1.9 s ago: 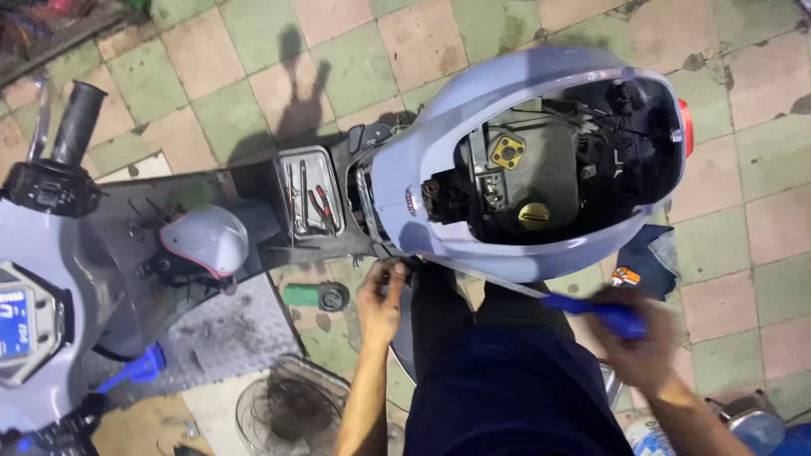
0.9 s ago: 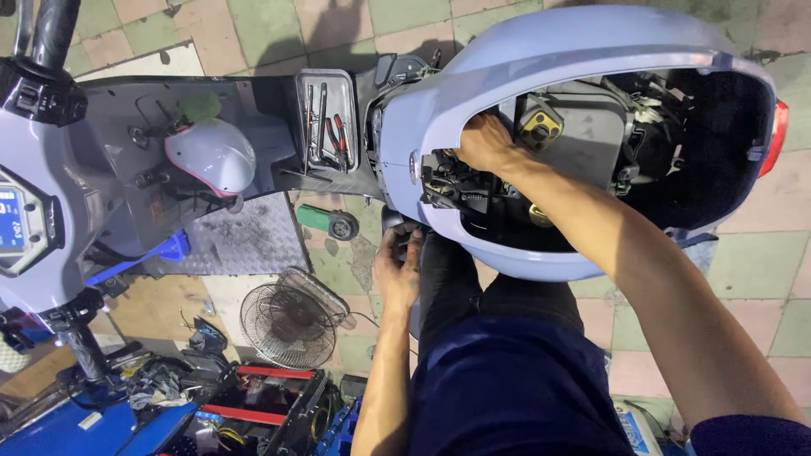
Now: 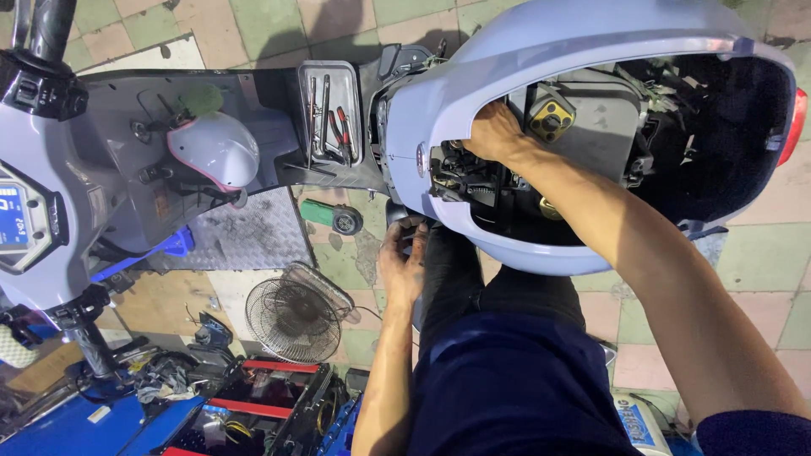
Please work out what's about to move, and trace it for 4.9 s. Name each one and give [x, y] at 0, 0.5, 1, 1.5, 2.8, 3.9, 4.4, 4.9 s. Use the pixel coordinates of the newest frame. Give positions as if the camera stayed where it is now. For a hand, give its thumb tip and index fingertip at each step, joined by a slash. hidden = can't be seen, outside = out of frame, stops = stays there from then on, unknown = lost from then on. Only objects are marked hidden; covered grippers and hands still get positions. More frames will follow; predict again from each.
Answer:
lavender scooter rear body fairing: [592, 137] [592, 137] [592, 137] [592, 137] [592, 137] [592, 137] [569, 137] [567, 143]
left hand: [423, 224]/[419, 225] [422, 224]/[421, 223] [421, 225]/[419, 223] [420, 227]/[421, 223] [423, 227]/[423, 223] [413, 225]/[416, 219] [442, 193]/[409, 170] [431, 191]/[417, 162]
right hand: [459, 130]/[470, 131] [450, 139]/[455, 129] [458, 142]/[461, 135] [457, 142]/[468, 132] [451, 159]/[473, 146] [683, 183]/[690, 178] [732, 175]/[783, 192] [742, 183]/[747, 174]

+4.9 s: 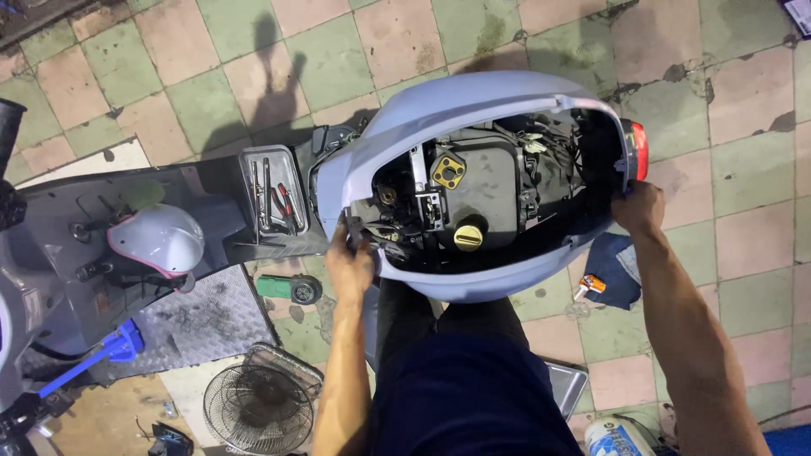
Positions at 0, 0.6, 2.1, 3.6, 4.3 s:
blue-handled screwdriver: hidden [629, 230] [540, 231] [546, 199] [383, 213]
lavender scooter rear body fairing: [482, 186] [488, 199] [447, 194] [443, 182] [391, 194]
left hand: [365, 241]/[349, 219] [302, 250]/[297, 221] [305, 235]/[303, 221] [298, 240]/[293, 246] [323, 250]/[324, 248]
right hand: [620, 198]/[622, 191] [618, 238]/[626, 233] [522, 234]/[542, 215] [531, 201]/[539, 171] [382, 215]/[391, 200]

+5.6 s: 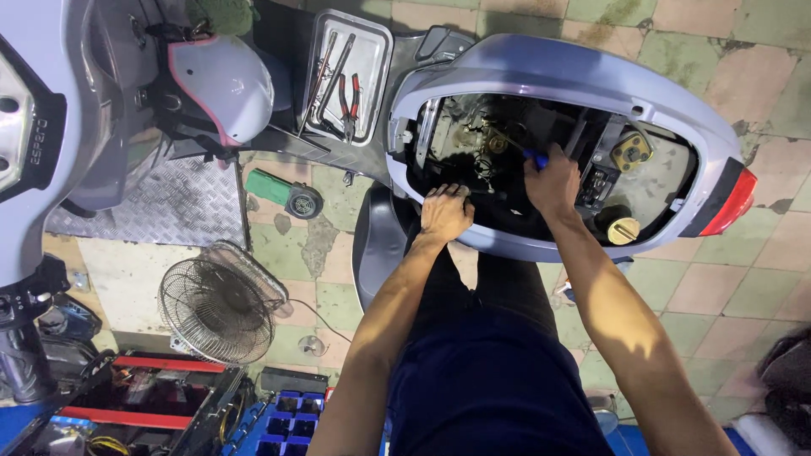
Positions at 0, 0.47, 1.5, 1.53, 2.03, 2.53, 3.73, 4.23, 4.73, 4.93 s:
blue-handled screwdriver: [530, 155] [531, 156] [519, 140] [519, 140] [516, 140] [515, 141] [341, 238] [348, 241] [357, 235] [405, 229]
left hand: [470, 202]/[467, 196] [470, 202]/[466, 197] [472, 202]/[467, 195] [472, 202]/[467, 196] [472, 201]/[468, 195] [474, 201]/[468, 187] [353, 237]/[360, 244] [357, 237]/[363, 248] [369, 236]/[370, 246] [416, 232]/[411, 236]
right hand: [531, 161]/[544, 157] [530, 160]/[542, 157] [521, 146]/[528, 154] [522, 146]/[529, 154] [517, 147]/[528, 154] [515, 148]/[528, 154] unknown

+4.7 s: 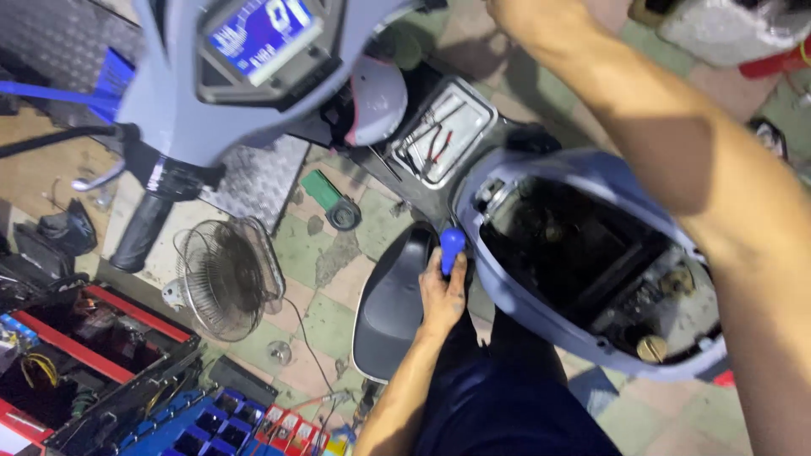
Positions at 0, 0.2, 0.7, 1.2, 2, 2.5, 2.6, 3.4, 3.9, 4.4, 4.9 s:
blue-handled screwdriver: [450, 253] [489, 266] [629, 291] [594, 271] [603, 279] [608, 281] [607, 280] [604, 261] [591, 274] [596, 278] [596, 279]
left hand: [462, 257]/[456, 267] [498, 271]/[490, 274] [467, 247]/[448, 224] [191, 200]/[153, 182] [502, 266]/[494, 246] [541, 305]/[523, 277] stops

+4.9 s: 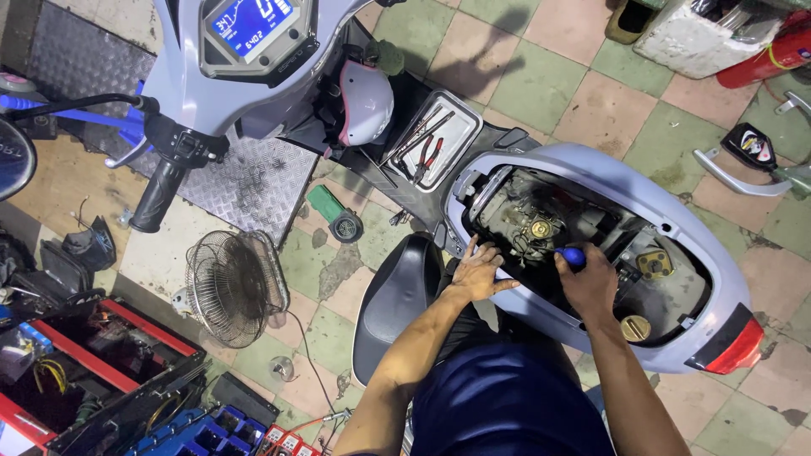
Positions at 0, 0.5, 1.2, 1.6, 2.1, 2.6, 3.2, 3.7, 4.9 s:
blue-handled screwdriver: [566, 255] [571, 255] [572, 230] [572, 229] [574, 221] [565, 207] [560, 223] [559, 222] hidden
left hand: [518, 285]/[501, 265] [519, 286]/[501, 266] [520, 287]/[501, 268] [519, 287]/[501, 269] [518, 286]/[500, 268] [524, 294]/[514, 279] stops
right hand: [558, 255]/[573, 250] [561, 254]/[578, 253] [569, 233]/[585, 233] [567, 231]/[582, 232] [568, 221]/[585, 224] [557, 207]/[574, 201] [557, 226]/[572, 220] [558, 226]/[571, 219] [558, 233]/[567, 242]

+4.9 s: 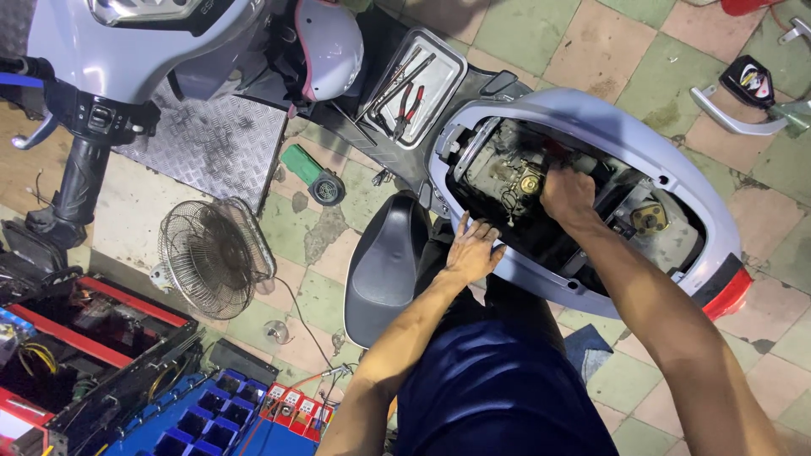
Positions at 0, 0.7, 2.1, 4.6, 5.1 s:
left hand: [507, 247]/[498, 236] [507, 246]/[499, 235] [506, 246]/[498, 235] [395, 195]/[397, 206] [392, 189]/[394, 201]

